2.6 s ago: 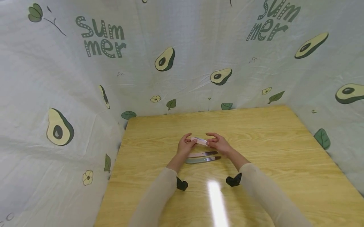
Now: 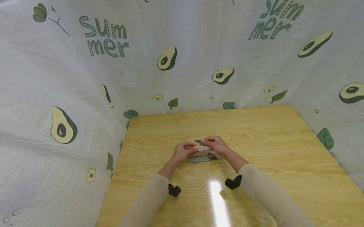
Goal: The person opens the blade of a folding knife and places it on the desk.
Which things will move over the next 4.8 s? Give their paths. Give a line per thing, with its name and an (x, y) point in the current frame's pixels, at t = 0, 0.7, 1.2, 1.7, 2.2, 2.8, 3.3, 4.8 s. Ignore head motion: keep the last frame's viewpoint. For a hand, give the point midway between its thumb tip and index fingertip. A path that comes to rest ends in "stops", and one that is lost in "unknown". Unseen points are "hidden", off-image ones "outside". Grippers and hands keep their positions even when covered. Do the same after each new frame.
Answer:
left hand: (198, 149) (198, 151) (196, 151) (192, 149) (189, 147) (189, 145) (190, 146) (187, 146)
right hand: (204, 143) (204, 142) (213, 139) (219, 141) stops

